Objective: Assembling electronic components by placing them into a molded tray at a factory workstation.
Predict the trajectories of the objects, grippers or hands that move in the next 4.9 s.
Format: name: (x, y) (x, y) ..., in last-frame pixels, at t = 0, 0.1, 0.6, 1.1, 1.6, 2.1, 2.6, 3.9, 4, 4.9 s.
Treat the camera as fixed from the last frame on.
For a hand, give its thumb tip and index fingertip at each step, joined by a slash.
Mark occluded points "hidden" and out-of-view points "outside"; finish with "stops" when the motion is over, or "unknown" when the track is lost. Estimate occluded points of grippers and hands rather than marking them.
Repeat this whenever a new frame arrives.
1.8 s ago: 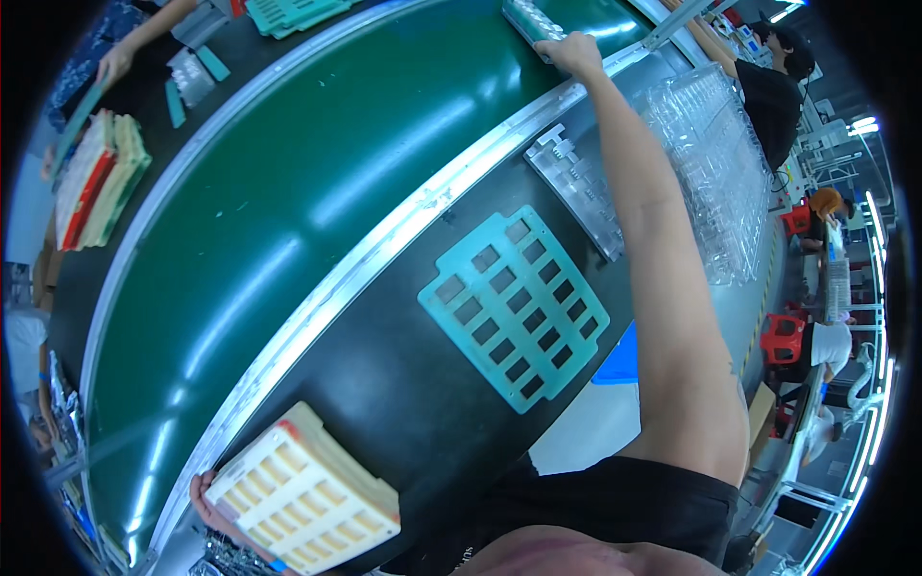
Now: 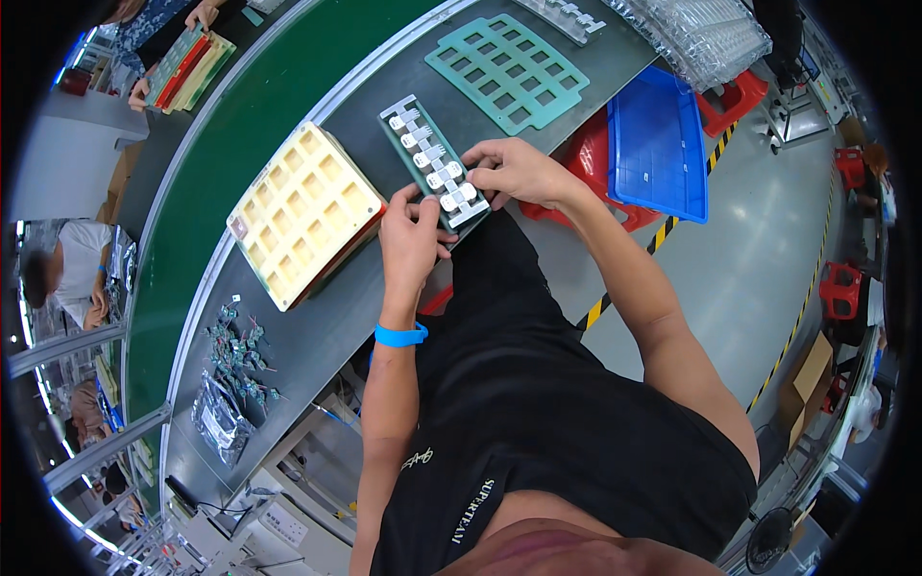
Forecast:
metal comb fixture: (559, 14) (559, 14) (559, 14) (559, 14) (559, 14) (559, 14) (559, 14) outside outside hidden
teal flat strip: (412, 167) (410, 176) (395, 213) (374, 219) (406, 170) (408, 217) outside outside hidden hidden
teal flat strip: (445, 147) (446, 148) (448, 152) (455, 144) (430, 158) (413, 210) outside outside hidden hidden
left hand: (432, 196)/(424, 186) (427, 204)/(427, 194) (409, 251)/(408, 239) (386, 257)/(386, 238) (446, 218)/(435, 201) (403, 221)/(387, 183) (316, 303)/(287, 283) (316, 363)/(285, 354) (344, 369)/(316, 358) (303, 346)/(286, 349)
right hand: (469, 178)/(463, 168) (470, 180)/(465, 171) (461, 177)/(461, 175) (477, 166)/(475, 164) (475, 218)/(466, 184) (475, 256)/(450, 219) (589, 23)/(592, 15) outside outside outside

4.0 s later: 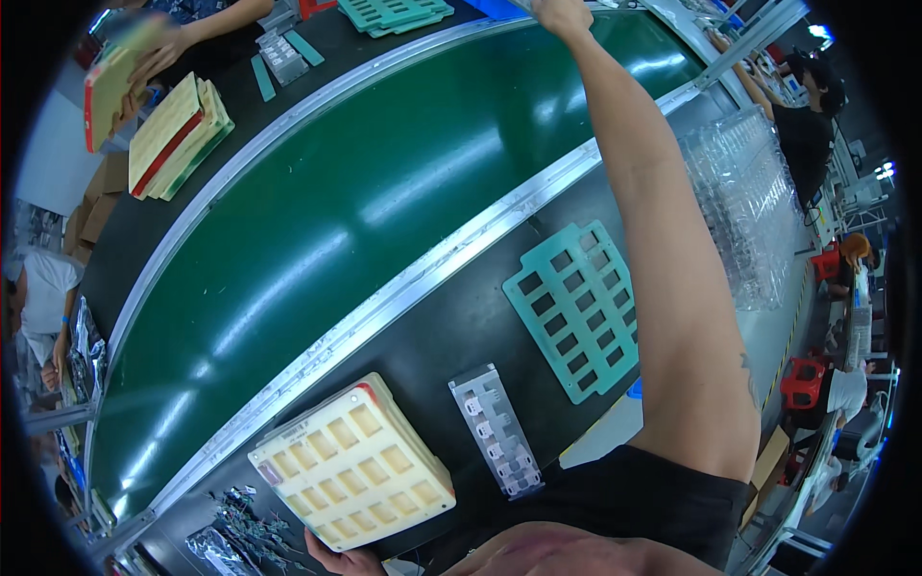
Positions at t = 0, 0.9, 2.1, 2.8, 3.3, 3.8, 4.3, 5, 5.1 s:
small white component: (473, 405) (473, 405) (473, 405) (466, 382) (477, 362) (305, 422) (272, 421) (283, 426) (284, 428)
small white component: (529, 461) (529, 461) (529, 461) (518, 455) (524, 440) (456, 466) (291, 445) (302, 461) (302, 461)
left hand: (360, 537)/(337, 536) (330, 535)/(304, 525) (336, 545)/(317, 541) (465, 383)/(446, 364) (474, 360)/(453, 357) (303, 422)/(297, 397) (270, 413)/(267, 398) (287, 425)/(274, 403) (288, 426)/(274, 405)
right hand: outside (555, 1)/outside outside (521, 440)/(513, 415) (531, 424)/(523, 406) (475, 414)/(447, 390) (292, 407)/(286, 393) (326, 410)/(321, 387) (399, 395)/(393, 369)

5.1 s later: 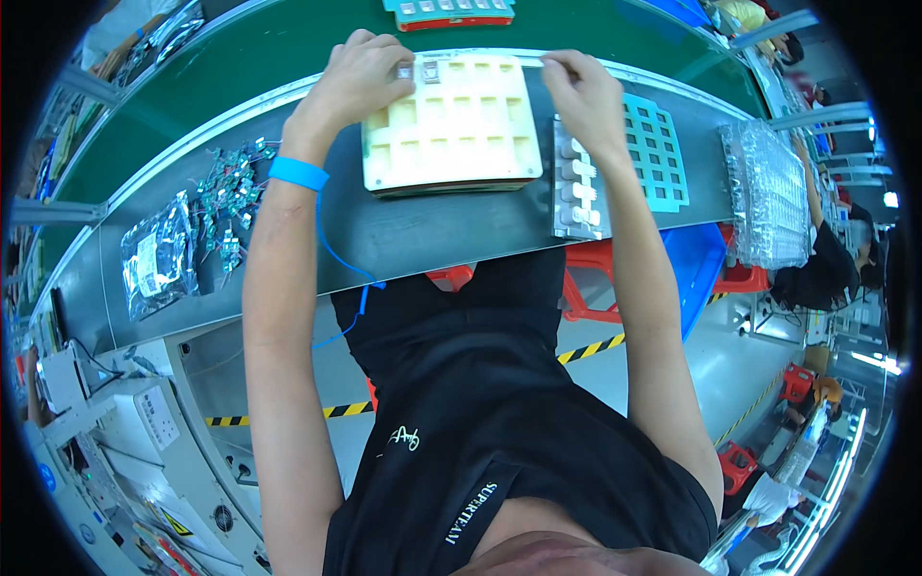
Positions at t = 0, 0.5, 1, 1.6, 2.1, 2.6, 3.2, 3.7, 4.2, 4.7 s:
small white component: (574, 144) (574, 144) (565, 143) (479, 72) (453, 62) (466, 66) (456, 71) stops
small white component: (578, 167) (578, 167) (578, 167) (578, 167) (578, 167) (578, 167) (575, 173) (530, 113) (366, 111) (373, 107)
small white component: (579, 215) (579, 215) (579, 215) (579, 215) (579, 215) (579, 215) (590, 215) (599, 215) (581, 197) (485, 67)
small white component: (594, 217) (594, 217) (588, 215) (589, 133) (511, 63) (507, 72) stops
left hand: (404, 78)/(404, 61) (466, 94)/(470, 69) (563, 141)/(551, 133) (470, 72)/(476, 60) (444, 54)/(443, 51) (470, 57)/(466, 56) (571, 168)/(557, 163) (525, 117)/(530, 99) (375, 102)/(371, 99) (376, 100)/(375, 92)
right hand: (550, 65)/(547, 58) (593, 179)/(593, 177) (583, 223)/(583, 211) (592, 139)/(588, 122) (501, 60)/(498, 54) (546, 86)/(544, 78) (568, 219)/(592, 205) (591, 215)/(596, 199) (581, 203)/(588, 181) (468, 50)/(485, 51)

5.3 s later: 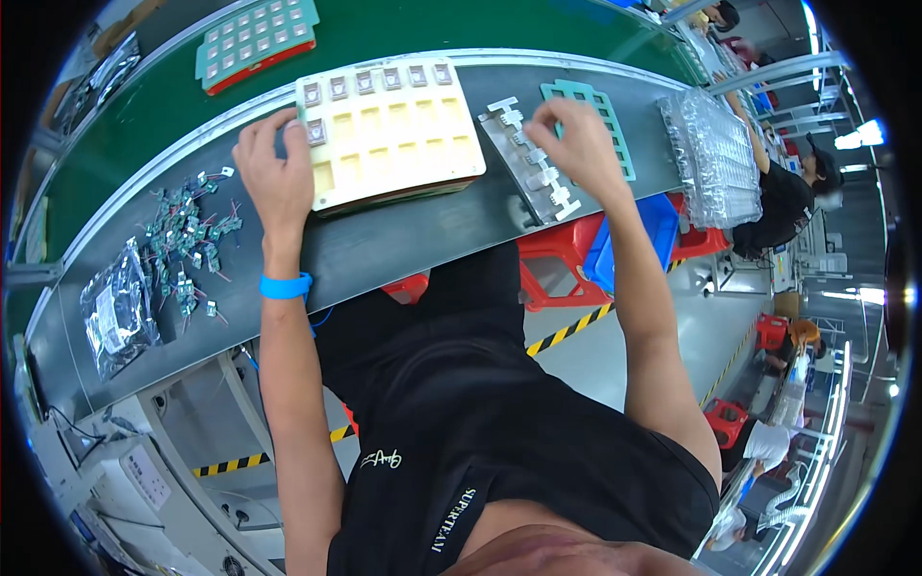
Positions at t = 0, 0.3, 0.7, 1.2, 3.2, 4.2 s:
metal comb fixture: (529, 161) (529, 161) (529, 161) (529, 161) (644, 119) (648, 110)
small white component: (536, 180) (542, 178) (442, 129) (350, 122) (345, 128) (345, 128)
left hand: (294, 126)/(295, 113) (285, 136)/(290, 122) (290, 139)/(293, 128) (302, 141)/(304, 128) (273, 154)/(281, 144) (294, 82)/(315, 75)
right hand: (530, 129)/(544, 127) (544, 187)/(546, 169) (445, 128)/(447, 105) (341, 111)/(355, 107) (635, 125)/(644, 129) (598, 146)/(600, 135)

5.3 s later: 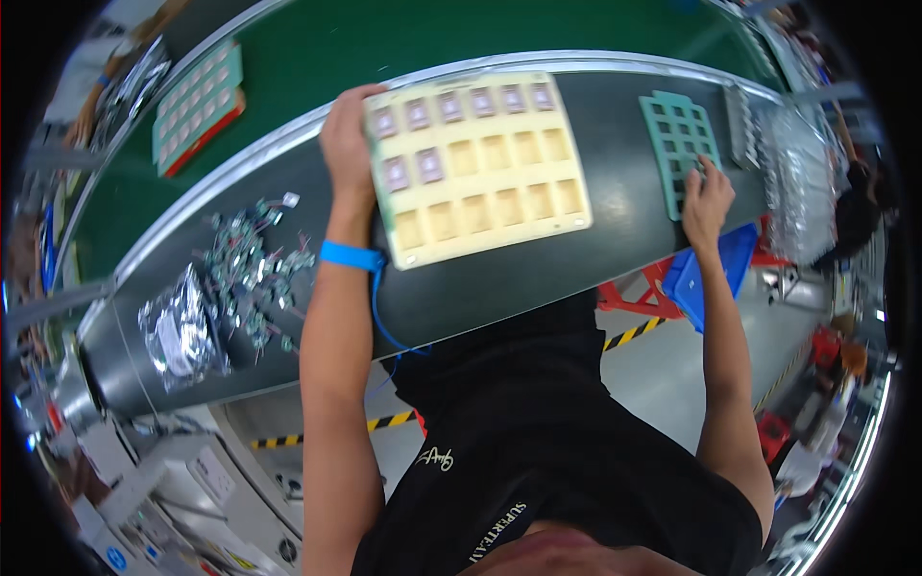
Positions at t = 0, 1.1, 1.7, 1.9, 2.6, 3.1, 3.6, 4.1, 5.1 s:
left hand: (370, 104)/(380, 94) (350, 102)/(372, 98) (350, 100)/(381, 98) (348, 100)/(377, 99) (359, 101)/(376, 99) (378, 88)/(404, 90) stops
right hand: (694, 172)/(701, 157) (623, 412)/(687, 399) (559, 415)/(580, 459) (581, 415)/(599, 475) (666, 162)/(668, 140) (657, 172)/(655, 159) stops

